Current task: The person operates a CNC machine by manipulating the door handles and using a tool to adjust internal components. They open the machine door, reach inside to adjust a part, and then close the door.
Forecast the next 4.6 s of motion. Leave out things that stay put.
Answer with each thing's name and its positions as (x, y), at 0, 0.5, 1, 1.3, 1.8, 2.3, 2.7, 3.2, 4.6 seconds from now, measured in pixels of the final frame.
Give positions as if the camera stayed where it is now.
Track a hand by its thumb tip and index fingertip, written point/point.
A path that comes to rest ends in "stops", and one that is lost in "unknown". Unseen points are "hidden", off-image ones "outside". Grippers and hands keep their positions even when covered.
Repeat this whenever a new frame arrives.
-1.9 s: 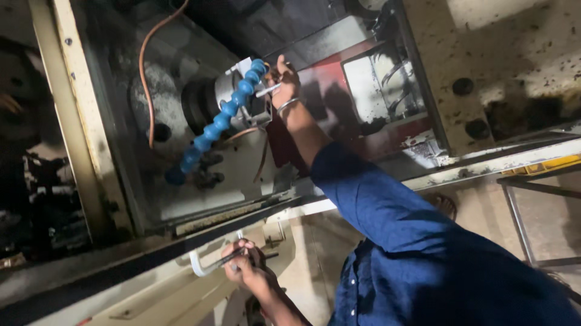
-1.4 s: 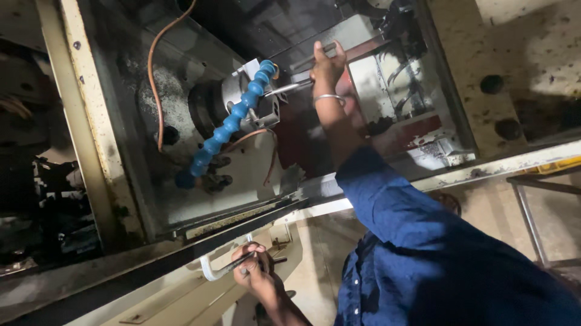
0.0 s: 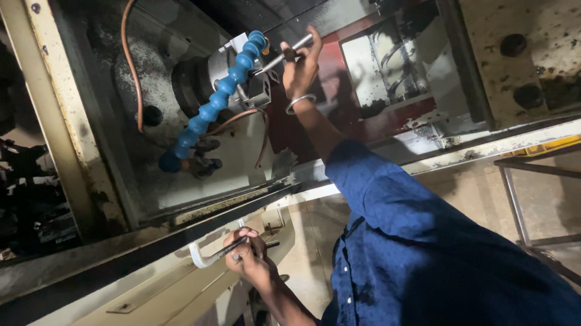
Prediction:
steel rod: (290, 55) (296, 69) (303, 83) (348, 206) (476, 162) outside outside hidden (510, 83)
steel rod: (283, 55) (304, 62) (379, 85) (379, 85) hidden hidden hidden hidden hidden
steel rod: (259, 250) (263, 245) (269, 250) (339, 223) (513, 158) (563, 116) (555, 124) hidden hidden
steel rod: hidden hidden hidden hidden hidden hidden outside hidden (507, 92)
sliding machine door with windows: (154, 285) (152, 271) (178, 182) stops
left hand: (232, 248)/(243, 231) (238, 244)/(246, 228) (245, 247)/(239, 243) (367, 209)/(351, 196) (478, 140)/(476, 125) outside outside (468, 103)/(461, 96) (492, 87)/(486, 86)
right hand: (283, 45)/(312, 27) (291, 73)/(293, 52) (296, 81)/(295, 73) (336, 214)/(328, 208) (518, 167)/(513, 147) (556, 134)/outside (550, 138)/outside outside outside

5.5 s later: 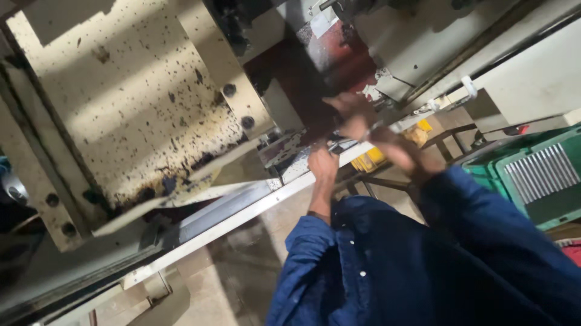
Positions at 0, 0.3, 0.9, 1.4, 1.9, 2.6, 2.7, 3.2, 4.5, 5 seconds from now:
steel rod: (332, 146) (329, 173) outside outside outside outside outside outside (234, 263) (334, 238)
steel rod: (339, 150) (336, 169) (522, 128) hidden hidden hidden hidden hidden (279, 207) (345, 240)
left hand: (330, 147)/(326, 139) (326, 173)/(326, 165) outside outside outside outside outside outside (227, 257)/(218, 237) (312, 234)/(320, 227)
right hand: (336, 117)/(325, 95) (344, 172)/(334, 158) (514, 128)/(516, 122) (419, 131)/(414, 130) (345, 138)/(344, 137) (325, 140)/(325, 137) (328, 140)/(328, 137) (415, 110)/(410, 107) (275, 221)/(272, 204) (342, 230)/(332, 231)

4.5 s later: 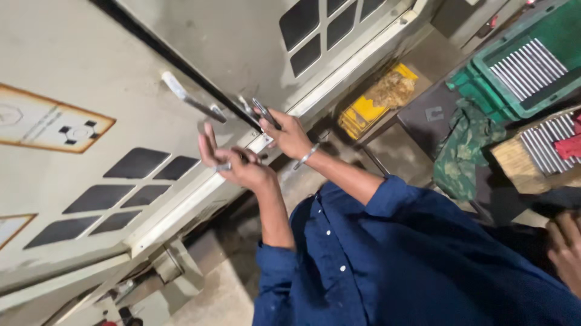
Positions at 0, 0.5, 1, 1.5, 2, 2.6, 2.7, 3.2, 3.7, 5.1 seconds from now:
steel rod: (232, 165) (327, 154) (350, 137) (343, 137) (339, 163) (337, 163) (337, 164) (337, 163) (338, 158) (339, 146)
steel rod: (266, 115) (336, 154) (356, 137) (351, 136) (349, 163) (346, 163) (346, 164) (346, 163) (347, 158) (348, 147)
left hand: (224, 156)/(213, 144) (304, 146)/(310, 142) (293, 148)/(301, 148) (312, 129)/(343, 130) (313, 123)/(357, 125) stops
right hand: (264, 127)/(260, 115) (332, 144)/(324, 149) (344, 138)/(341, 143) (335, 146)/(335, 134) (335, 156)/(333, 150) (331, 156)/(331, 150) (332, 156)/(331, 150) (330, 156)/(330, 149) (330, 154)/(331, 147) (334, 148)/(330, 139)

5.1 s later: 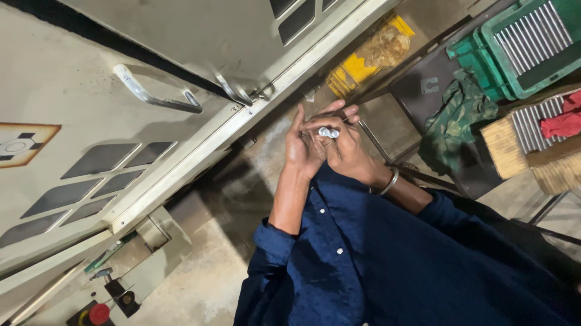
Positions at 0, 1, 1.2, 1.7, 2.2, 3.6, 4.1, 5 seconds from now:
steel rod: (324, 132) (385, 121) (412, 118) (432, 134) (403, 121) (282, 183) (286, 182) (303, 177)
steel rod: (334, 133) (392, 123) (420, 119) (441, 135) (412, 120) (291, 176) (292, 176) (311, 167)
U-shaped metal gauge: (429, 86) (429, 86) (429, 86) (415, 78) (386, 76) (258, 200) (261, 213) hidden
left hand: (298, 105)/(344, 104) (347, 98)/(350, 103) (380, 82)/(357, 76) (395, 95)/(383, 65) (370, 93)/(367, 83) (269, 164)/(274, 169) (273, 166)/(276, 166) (255, 169)/(260, 172)
right hand: (319, 134)/(315, 124) (382, 120)/(379, 115) (407, 118)/(404, 121) (429, 132)/(419, 135) (402, 121)/(400, 133) (290, 184)/(296, 186) (288, 183)/(291, 182) (300, 175)/(304, 177)

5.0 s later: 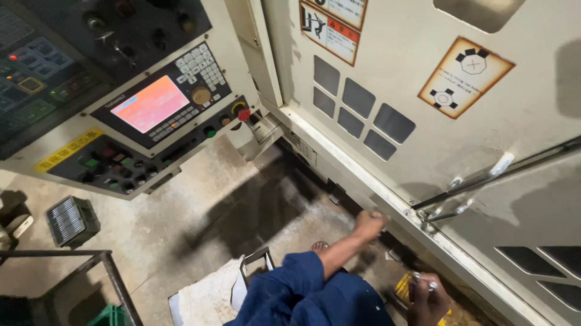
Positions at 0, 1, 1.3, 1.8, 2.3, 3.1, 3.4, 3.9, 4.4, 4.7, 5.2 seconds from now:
steel rod: (417, 278) (397, 258) (402, 275) (451, 260) (456, 267) (455, 320) (474, 293) (471, 305) (468, 289) (473, 295) outside
steel rod: (432, 286) (408, 265) (416, 282) (471, 274) (472, 272) outside (500, 315) (514, 316) (487, 304) (488, 302) outside
U-shaped metal gauge: hidden (392, 257) (386, 258) (415, 250) (416, 259) (436, 259) (429, 276) (427, 297) (416, 282) (428, 277) (428, 262)
left hand: (396, 223)/(392, 227) (411, 248)/(410, 251) (410, 241)/(408, 242) (468, 238)/(463, 242) (477, 251)/(475, 249) (499, 256)/(490, 251) (507, 270)/(499, 271) (495, 287)/(500, 283) (500, 277)/(498, 275) (504, 283)/(506, 277) (503, 264)/(494, 260)
right hand: (420, 275)/(414, 278) (399, 261)/(399, 260) (407, 272)/(401, 274) (457, 267)/(456, 269) (457, 261)/(462, 265) (460, 317)/(468, 314) (485, 303)/(486, 304) (494, 298)/(499, 296) (473, 294)/(476, 293) (472, 292)/(481, 288) outside

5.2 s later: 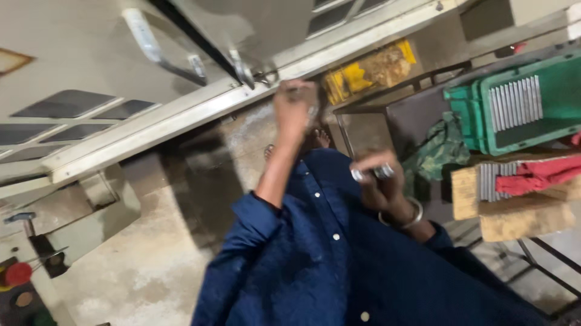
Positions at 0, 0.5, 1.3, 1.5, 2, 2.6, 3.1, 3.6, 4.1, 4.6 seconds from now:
steel rod: (359, 176) (448, 134) hidden hidden hidden hidden hidden hidden hidden hidden
steel rod: (384, 171) (456, 138) (495, 90) hidden hidden hidden hidden hidden hidden hidden
sliding machine door with windows: (82, 72) (82, 72) (82, 72) (82, 72) (82, 72) (82, 72) outside outside outside outside
sliding machine door with windows: (281, 27) (281, 27) (281, 27) (281, 27) (281, 27) (281, 27) outside outside outside outside
U-shaped metal gauge: (311, 110) (353, 128) (374, 132) (390, 142) (390, 142) (390, 142) (390, 142) (390, 142) hidden hidden
left hand: (318, 83)/(313, 87) (375, 110)/(374, 109) (410, 128)/(396, 114) (385, 126)/(379, 122) (264, 140)/(268, 140) (181, 130)/(135, 102) (181, 112)/(180, 108) (175, 117)/(176, 115) stops
right hand: (368, 173)/(360, 163) (458, 129)/(459, 116) (487, 102)/(498, 94) (472, 109)/(479, 100) (481, 121)/(490, 115) (256, 140)/(261, 111) (213, 118)/(213, 111) (210, 121)/(208, 106) (214, 123)/(212, 114) (214, 126)/(212, 118)

